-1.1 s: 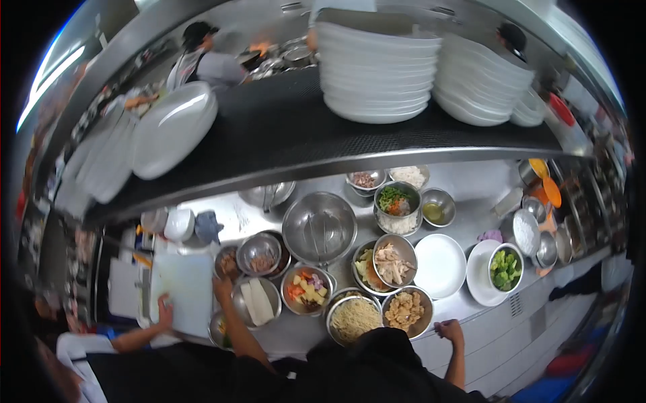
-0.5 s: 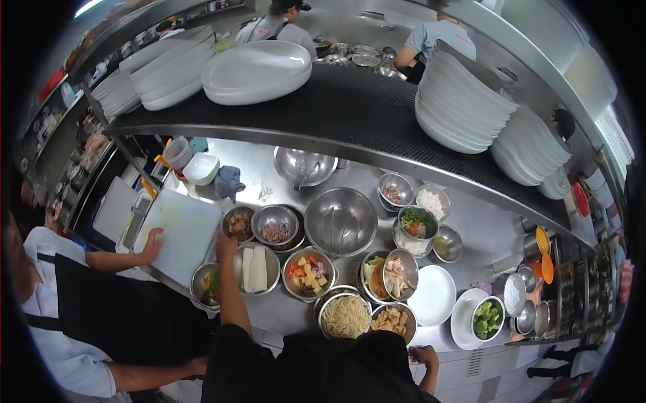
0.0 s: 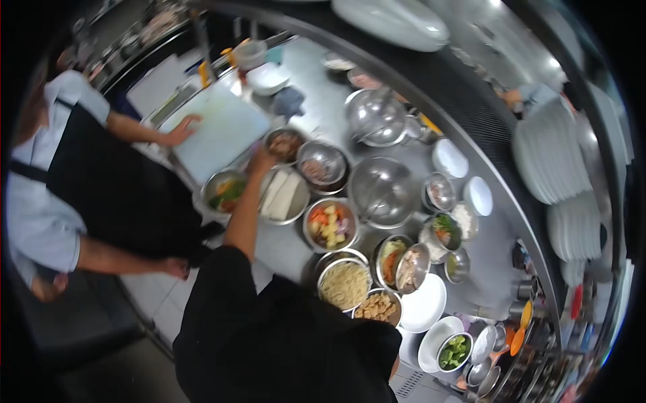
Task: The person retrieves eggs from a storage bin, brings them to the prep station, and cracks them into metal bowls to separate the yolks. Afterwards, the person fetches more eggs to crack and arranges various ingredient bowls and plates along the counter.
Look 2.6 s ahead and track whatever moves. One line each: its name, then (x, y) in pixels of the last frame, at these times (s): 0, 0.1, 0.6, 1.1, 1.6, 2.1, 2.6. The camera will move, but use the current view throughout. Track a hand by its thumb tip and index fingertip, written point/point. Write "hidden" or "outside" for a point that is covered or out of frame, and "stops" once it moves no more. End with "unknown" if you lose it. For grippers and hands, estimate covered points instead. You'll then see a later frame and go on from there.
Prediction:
left hand: (273, 151)/(260, 141) (272, 154)/(260, 143) (264, 175)/(254, 168) (258, 175)/(251, 171) (246, 177)/(242, 174) (228, 165)/(220, 152) (536, 338)/(543, 323)
right hand: (386, 338)/(381, 345) (386, 338)/(381, 344) (382, 342)/(378, 348) (383, 338)/(379, 344) (383, 341)/(378, 346) (381, 340)/(375, 346) (407, 363)/(404, 361)

